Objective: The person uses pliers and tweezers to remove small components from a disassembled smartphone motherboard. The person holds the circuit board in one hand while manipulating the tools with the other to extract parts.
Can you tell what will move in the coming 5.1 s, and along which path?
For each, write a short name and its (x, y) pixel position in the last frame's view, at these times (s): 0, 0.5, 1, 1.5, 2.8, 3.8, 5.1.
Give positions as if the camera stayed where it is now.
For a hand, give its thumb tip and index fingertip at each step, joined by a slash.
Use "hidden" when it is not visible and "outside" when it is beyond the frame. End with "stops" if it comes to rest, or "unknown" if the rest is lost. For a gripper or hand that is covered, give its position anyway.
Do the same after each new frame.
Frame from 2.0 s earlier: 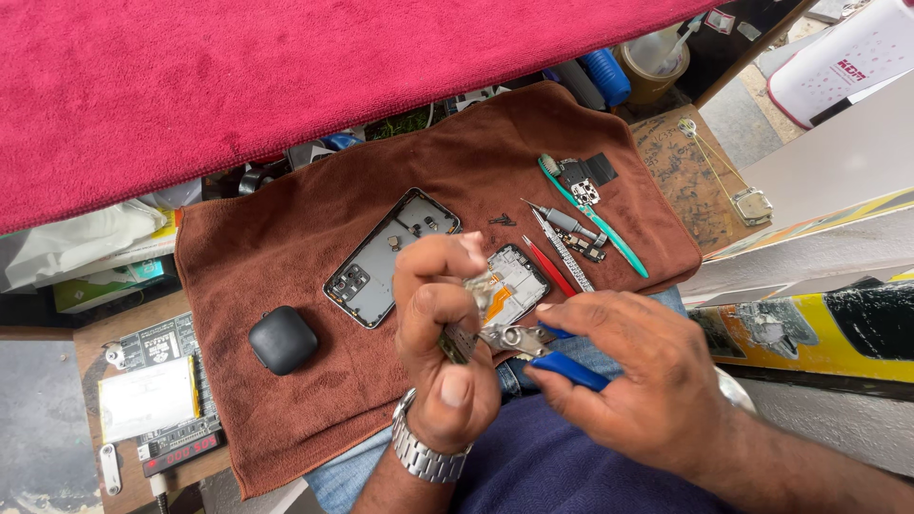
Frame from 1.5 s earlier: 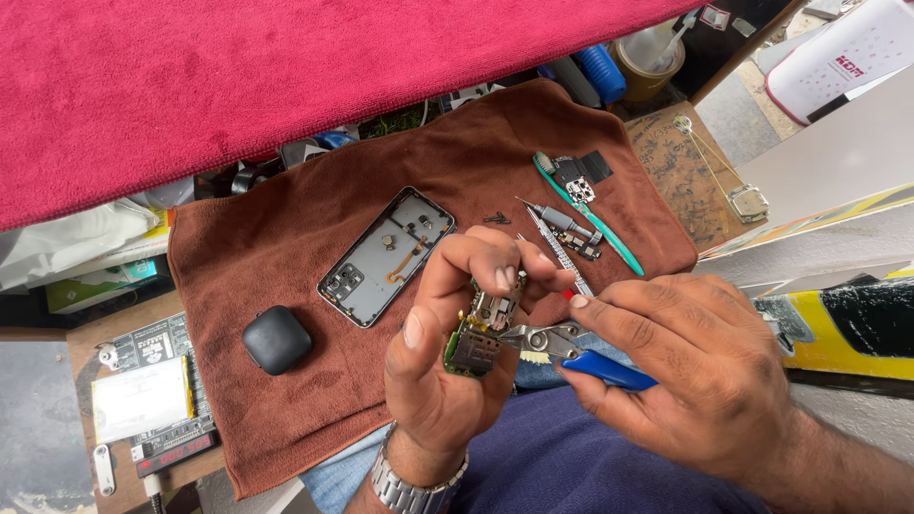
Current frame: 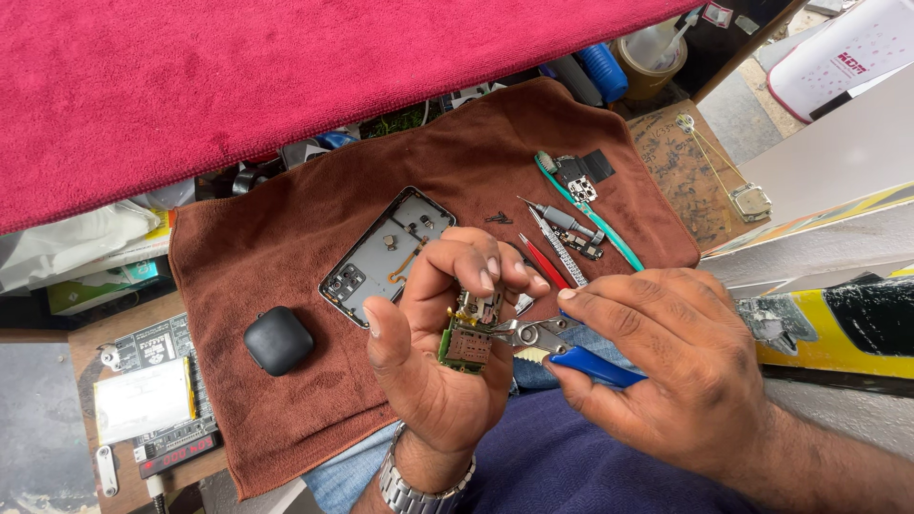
blue-handled cutting pliers: (563, 343) (565, 345) (565, 344) (549, 319) (539, 312) (524, 316) (524, 313)
small green phone motherboard: (473, 328) (480, 331) (487, 332) (467, 303) (459, 298) (447, 293) (446, 294)
left hand: (355, 306)/(482, 302) (364, 309)/(516, 313) (372, 309)/(537, 314) (363, 261)/(467, 262) (368, 263)/(463, 269) (348, 256)/(470, 256) (368, 258)/(464, 262)
right hand: (564, 370)/(570, 300) (567, 376)/(569, 305) (570, 375)/(569, 311) (551, 349)/(554, 285) (538, 342)/(543, 280) (530, 342)/(530, 283) (527, 342)/(529, 285)

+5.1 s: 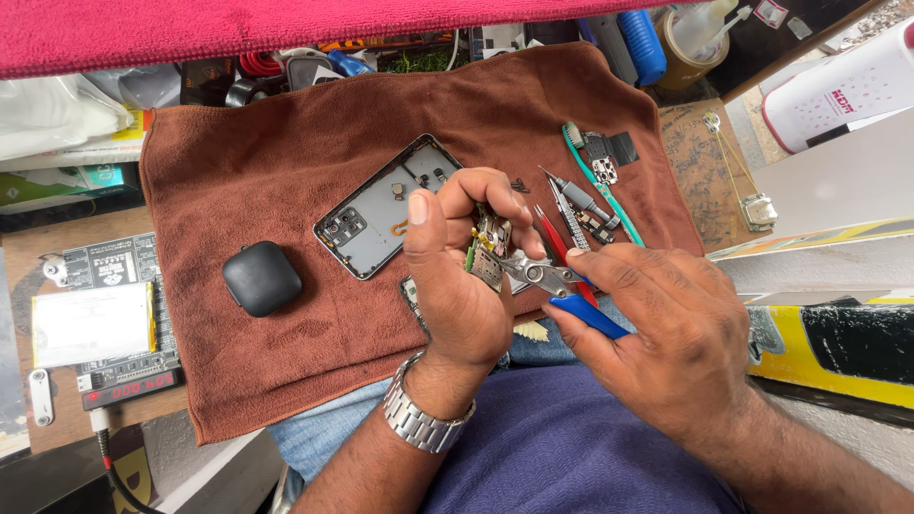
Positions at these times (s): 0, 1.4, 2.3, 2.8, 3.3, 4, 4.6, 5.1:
blue-handled cutting pliers: (561, 287) (598, 287) (596, 285) (590, 288) (587, 282) (587, 276) stops
small green phone motherboard: (488, 253) (509, 248) (528, 262) (537, 262) (529, 264) (529, 263) stops
left hand: (408, 198)/(511, 221) (400, 184)/(501, 188) (435, 170)/(537, 212) (486, 206)/(548, 229) (461, 172)/(540, 226) (467, 174)/(538, 224) (479, 180)/(545, 223) (485, 188)/(539, 226)
right hand: (556, 318)/(576, 257) (581, 321)/(610, 250) (587, 318)/(610, 247) (585, 316)/(603, 253) (582, 314)/(601, 248) (583, 305)/(597, 246) (587, 301)/(599, 248) (594, 305)/(600, 249)

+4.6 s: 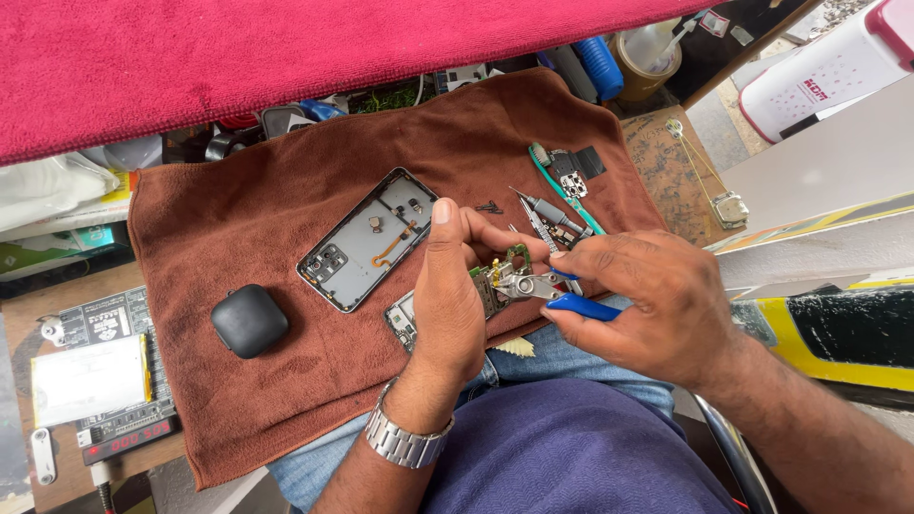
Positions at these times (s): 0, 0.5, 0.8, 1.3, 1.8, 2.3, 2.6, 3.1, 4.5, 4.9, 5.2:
blue-handled cutting pliers: (554, 290) (552, 289) (556, 285) (565, 282) (550, 279) (565, 280) (579, 259) (586, 259) (581, 261) (579, 256) (581, 251)
small green phone motherboard: (497, 280) (495, 277) (501, 275) (509, 279) (493, 276) (505, 268) (532, 245) (543, 241) (538, 247) (537, 241) (536, 237)
left hand: (438, 210)/(506, 243) (442, 218)/(499, 247) (459, 214)/(506, 248) (483, 220)/(521, 249) (451, 210)/(501, 237) (474, 218)/(505, 237) (503, 230)/(525, 253) (522, 236)/(531, 238) (523, 234)/(540, 239) (515, 225)/(537, 235) (512, 226)/(534, 233)
right hand: (551, 313)/(556, 262) (556, 316)/(556, 263) (561, 315)/(562, 261) (580, 316)/(563, 273) (550, 309)/(551, 253) (562, 304)/(574, 255) (576, 278)/(595, 239) (585, 292)/(590, 227) (579, 289)/(594, 238) (578, 284)/(586, 239) (581, 278)/(580, 240)

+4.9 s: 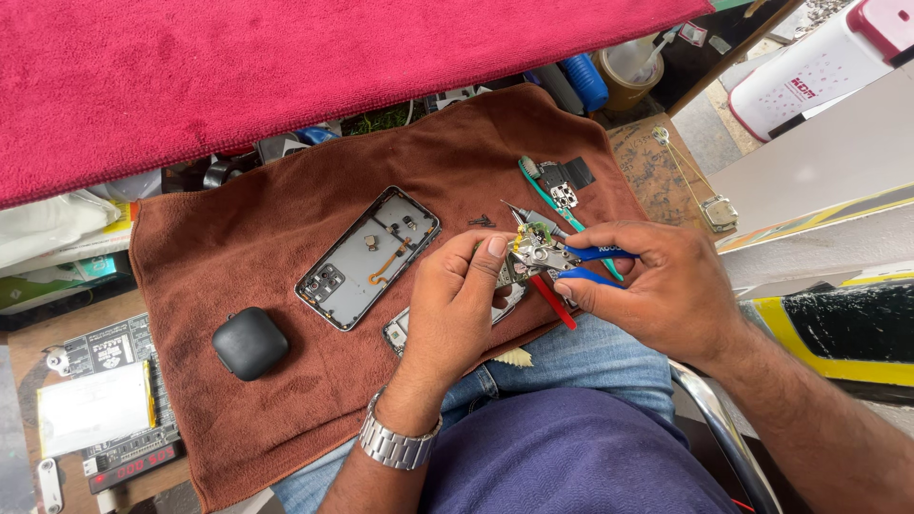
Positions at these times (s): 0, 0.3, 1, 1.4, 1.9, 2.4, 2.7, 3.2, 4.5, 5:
blue-handled cutting pliers: (567, 264) (569, 258) (564, 266) (564, 265) (564, 263) (574, 265) (658, 262) (613, 270) (612, 279) (520, 374)
small green phone motherboard: (524, 251) (523, 247) (521, 250) (517, 249) (521, 248) (522, 253) (526, 251) (542, 264) (538, 268) (461, 222)
left hand: (501, 237)/(524, 245) (498, 238)/(522, 243) (506, 237)/(523, 241) (493, 237)/(517, 240) (498, 241)/(519, 239) (505, 256)/(511, 237) (504, 248)/(513, 233) (522, 265)/(527, 239) (514, 273)/(519, 236) (444, 227)/(450, 192)
right hand: (567, 292)/(573, 247) (569, 285)/(568, 248) (561, 290)/(577, 239) (565, 297)/(574, 247) (565, 291)/(579, 237) (573, 297)/(581, 230) (632, 251)/(620, 196) (565, 251)/(556, 253) (587, 257)/(572, 240) (522, 422)/(504, 327)

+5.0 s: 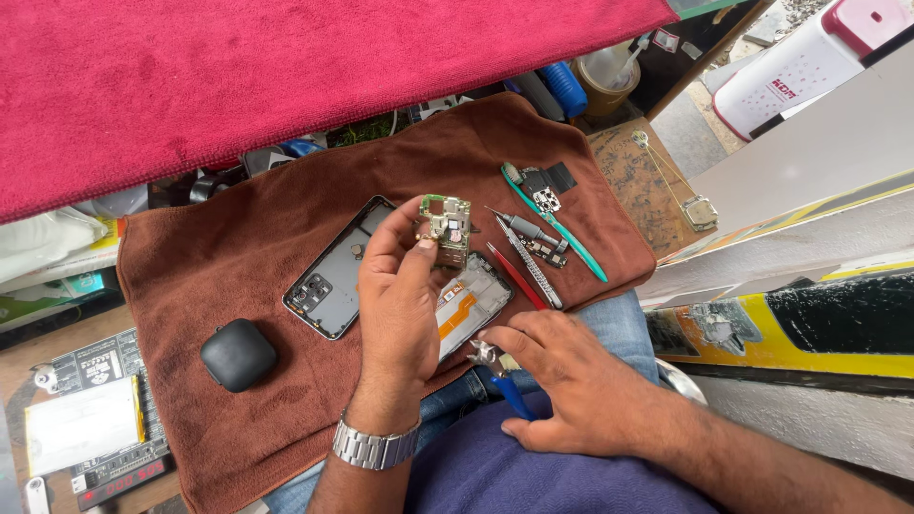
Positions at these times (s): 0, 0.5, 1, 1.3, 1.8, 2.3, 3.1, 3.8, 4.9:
blue-handled cutting pliers: (508, 380) (553, 252) (545, 261) (548, 261) (537, 262) (542, 253) (551, 259) (546, 268) (545, 276)
small green phone motherboard: (444, 231) (484, 240) (495, 253) (498, 250) (490, 244) (490, 238) (492, 239) (485, 249) (490, 267)
left hand: (428, 236)/(433, 202) (483, 268)/(473, 209) (492, 277)/(491, 228) (487, 256)/(503, 247) (474, 245)/(496, 250) (472, 245)/(492, 230) (483, 256)/(495, 236) (465, 249)/(490, 242) (473, 255)/(510, 250)
right hand: (512, 427)/(491, 333) (548, 269)/(551, 201) (546, 270)/(544, 225) (545, 268)/(559, 235) (542, 282)/(540, 237) (548, 279)/(542, 228) (552, 272)/(556, 230) (551, 298)/(543, 255) (550, 294)/(551, 247)

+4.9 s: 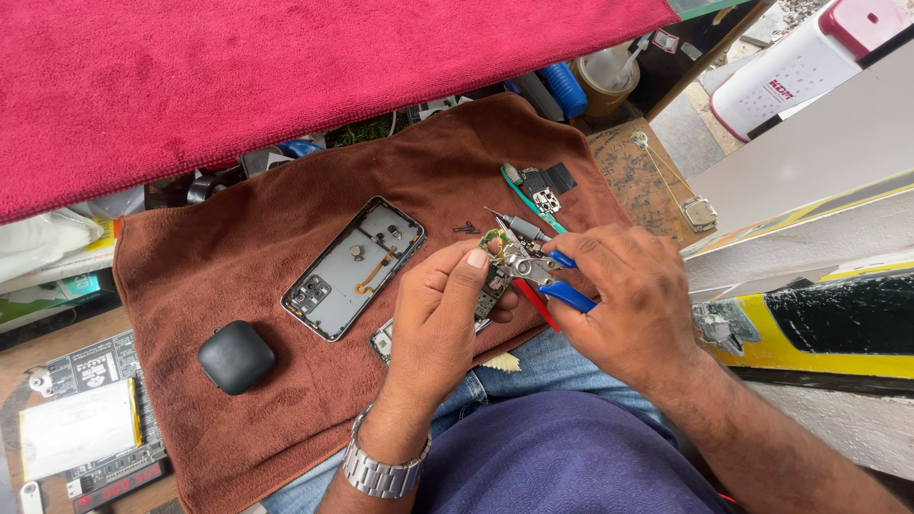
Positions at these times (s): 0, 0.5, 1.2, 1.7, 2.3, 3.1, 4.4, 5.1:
blue-handled cutting pliers: (548, 276) (538, 270) (545, 263) (574, 251) (557, 246) (540, 274) (526, 286) (537, 273)
small green phone motherboard: (494, 266) (485, 250) (468, 246) (521, 267) (472, 259) (496, 260) (477, 254) (493, 254)
left hand: (477, 254)/(513, 248) (472, 250)/(494, 233) (456, 244)/(473, 226) (524, 282)/(519, 268) (453, 252)/(466, 241) (480, 268)/(515, 230) (461, 249)/(494, 227) (479, 249)/(512, 231)
right hand: (554, 293)/(555, 246) (543, 295)/(543, 242) (545, 288)/(544, 236) (535, 269)/(542, 266) (536, 261)/(526, 246) (523, 290)/(538, 245) (531, 279)/(507, 303) (524, 290)/(540, 246)

